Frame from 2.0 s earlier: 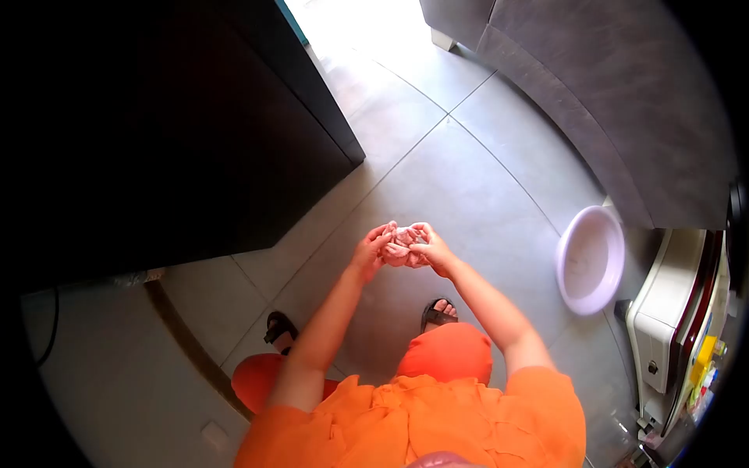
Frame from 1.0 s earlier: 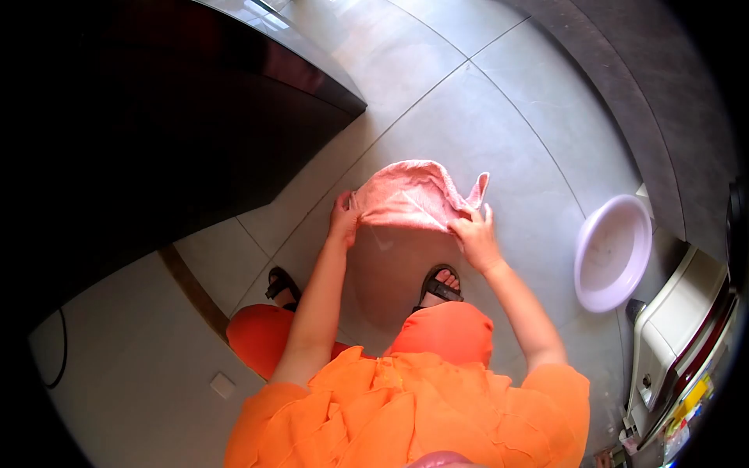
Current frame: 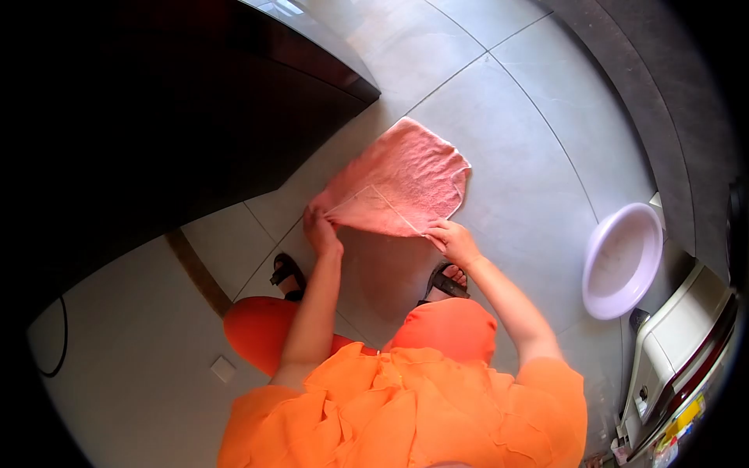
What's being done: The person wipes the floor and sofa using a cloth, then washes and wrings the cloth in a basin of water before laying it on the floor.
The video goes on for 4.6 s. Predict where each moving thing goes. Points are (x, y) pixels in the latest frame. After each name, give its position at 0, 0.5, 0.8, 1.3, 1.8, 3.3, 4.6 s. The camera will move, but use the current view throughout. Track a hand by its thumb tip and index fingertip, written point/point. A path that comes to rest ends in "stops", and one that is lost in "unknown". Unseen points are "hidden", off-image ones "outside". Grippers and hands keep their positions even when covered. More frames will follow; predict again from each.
pink cloth: (398, 181) (417, 163) (493, 150) (501, 47) (468, 173) (365, 164) (272, 347)
left hand: (319, 205)/(318, 197) (390, 214)/(386, 192) (393, 232)/(390, 213) (378, 245)/(377, 234) (417, 248)/(417, 236) (248, 382)/(240, 367) (283, 344)/(275, 340)
right hand: (429, 236)/(429, 231) (406, 185)/(408, 162) (513, 147)/(508, 139) (502, 61)/(501, 47) (488, 191)/(478, 170) (369, 170)/(364, 149) (276, 312)/(274, 306)

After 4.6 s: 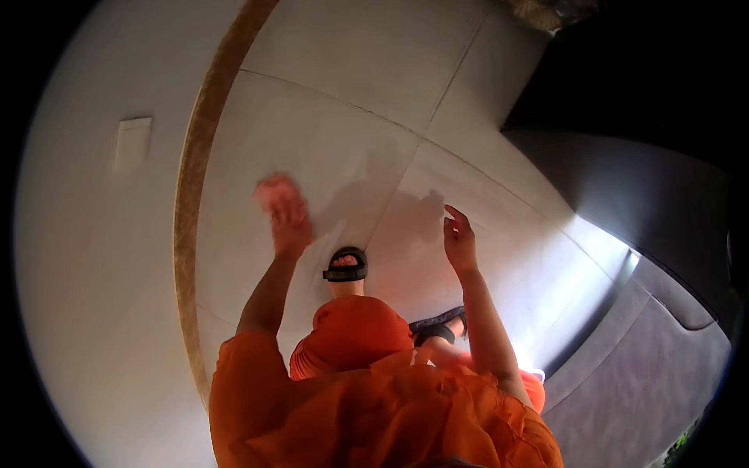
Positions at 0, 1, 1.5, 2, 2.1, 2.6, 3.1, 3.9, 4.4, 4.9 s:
pink cloth: (277, 195) (355, 64) (336, 131) (509, 275) (536, 280) (575, 255) (541, 238) (543, 260) (555, 281) (559, 283)
left hand: (307, 214)/(300, 194) (333, 75)/(342, 59) (368, 142)/(350, 121) (490, 285)/(493, 279) (491, 292)/(491, 283) (469, 338)/(467, 329) (437, 342)/(438, 331) (499, 284)/(494, 278) (538, 205)/(532, 201) (538, 203)/(532, 198)
right hand: (447, 222)/(447, 209) (425, 224)/(422, 214) (441, 253)/(442, 236) (517, 290)/(515, 274) (544, 289)/(543, 277) (572, 253)/(578, 244) (534, 239)/(541, 225) (546, 265)/(548, 252) (557, 283)/(559, 277) (561, 284)/(563, 278)

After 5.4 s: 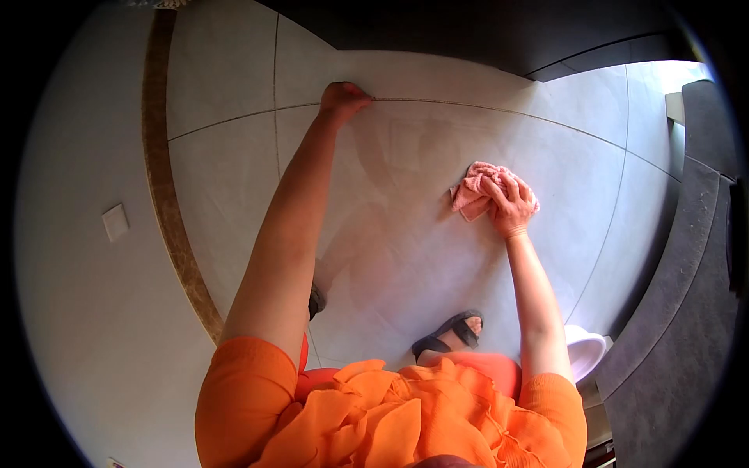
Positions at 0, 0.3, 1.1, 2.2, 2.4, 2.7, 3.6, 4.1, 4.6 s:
pink cloth: (485, 191) (484, 189) (487, 191) (612, 174) (535, 244) (650, 266) (613, 303) (579, 278) (598, 246)
left hand: (371, 100)/(363, 101) (371, 100)/(362, 102) (375, 100)/(363, 101) (496, 346)/(502, 339) (523, 380)/(529, 373) (529, 387)/(537, 379) (519, 388)/(525, 379) (522, 394)/(528, 385) (495, 396)/(501, 385)
right hand: (494, 193)/(486, 180) (494, 192)/(486, 179) (495, 195)/(487, 180) (598, 180)/(615, 167) (520, 250)/(529, 229) (653, 268)/(646, 264) (612, 300)/(621, 296) (584, 285)/(592, 271) (586, 261)/(598, 246)

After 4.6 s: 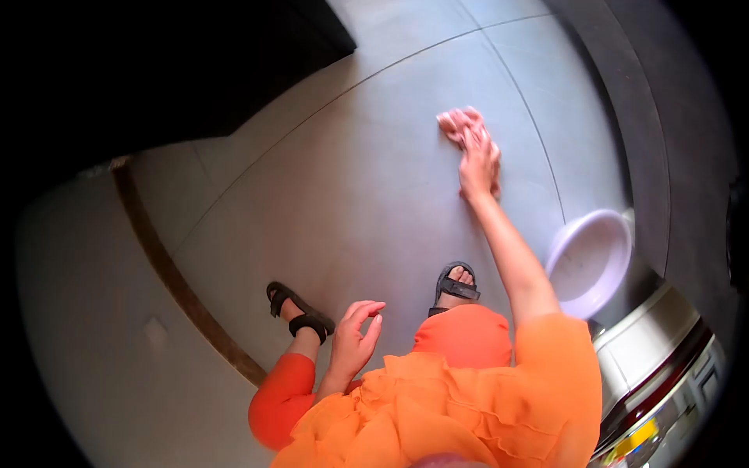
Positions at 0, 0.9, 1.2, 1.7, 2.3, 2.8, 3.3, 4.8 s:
pink cloth: (465, 131) (332, 251) (311, 318) (299, 406) (665, 270) (688, 142) (659, 102) hidden
left hand: (378, 319)/(381, 307) (268, 393)/(261, 382) (256, 408)/(252, 399) (323, 415)/(276, 397) (667, 276)/(655, 252) (702, 167)/(677, 128) (666, 78)/(658, 85) unknown
right hand: (466, 152)/(463, 131) (338, 254)/(342, 231) (304, 304)/(303, 297) (309, 426)/(316, 409) (688, 271)/(663, 234) (675, 157)/(678, 134) (667, 105)/(656, 96) unknown

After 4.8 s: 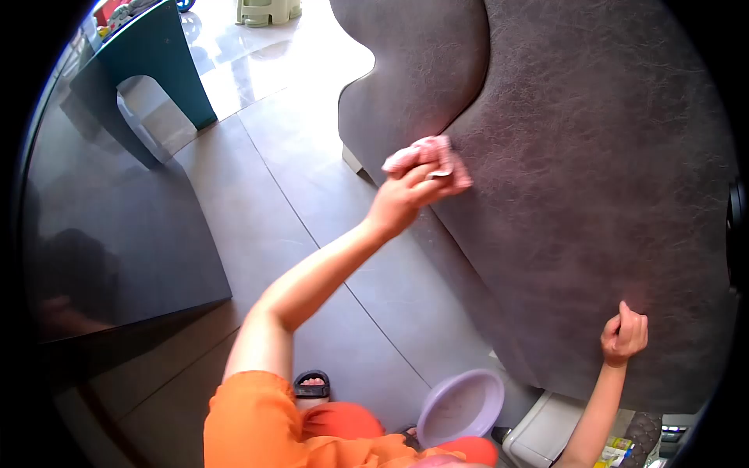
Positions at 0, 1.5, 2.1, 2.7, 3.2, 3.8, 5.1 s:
pink cloth: (431, 164) (434, 208) (427, 36) (386, 106) (360, 101) (321, 134) (399, 234)
left hand: (429, 180)/(442, 173) (435, 221)/(440, 204) (446, 44)/(443, 40) (399, 115)/(399, 102) (369, 98)/(364, 84) (331, 130)/(325, 127) (393, 228)/(390, 213)
right hand: (627, 312)/(627, 302) (642, 323)/(642, 313) (632, 312)/(630, 302) (620, 304)/(617, 294) (613, 301)/(612, 291) (602, 304)/(599, 293) (604, 310)/(603, 300)

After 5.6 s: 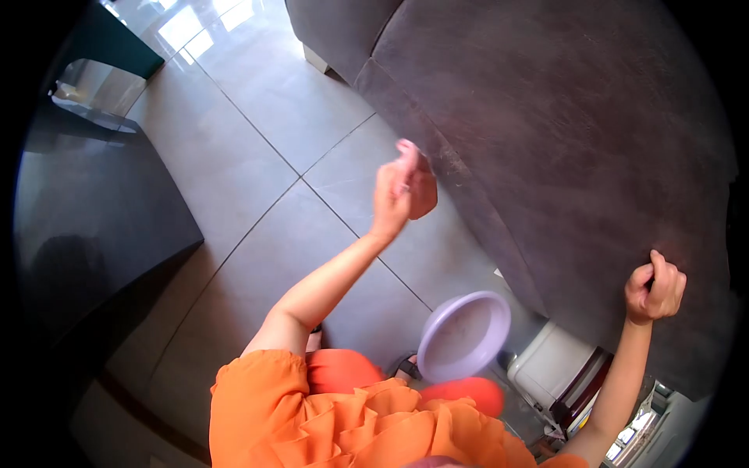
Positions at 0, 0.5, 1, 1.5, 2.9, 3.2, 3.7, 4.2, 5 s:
pink cloth: (417, 181) (476, 201) (355, 83) (351, 137) (444, 182) (510, 248) (551, 360) hidden hidden
left hand: (410, 184)/(414, 165) (482, 218)/(491, 195) (367, 98)/(358, 88) (350, 142)/(347, 133) (447, 167)/(448, 157) (510, 251)/(512, 251) (563, 353)/(570, 324) (560, 445)/(595, 375) outside
right hand: (660, 261)/(660, 249) (662, 258)/(661, 246) (654, 257)/(654, 246) (648, 255)/(646, 241) (568, 338)/(573, 333) (531, 349)/(536, 341) (508, 381)/(578, 361) unknown

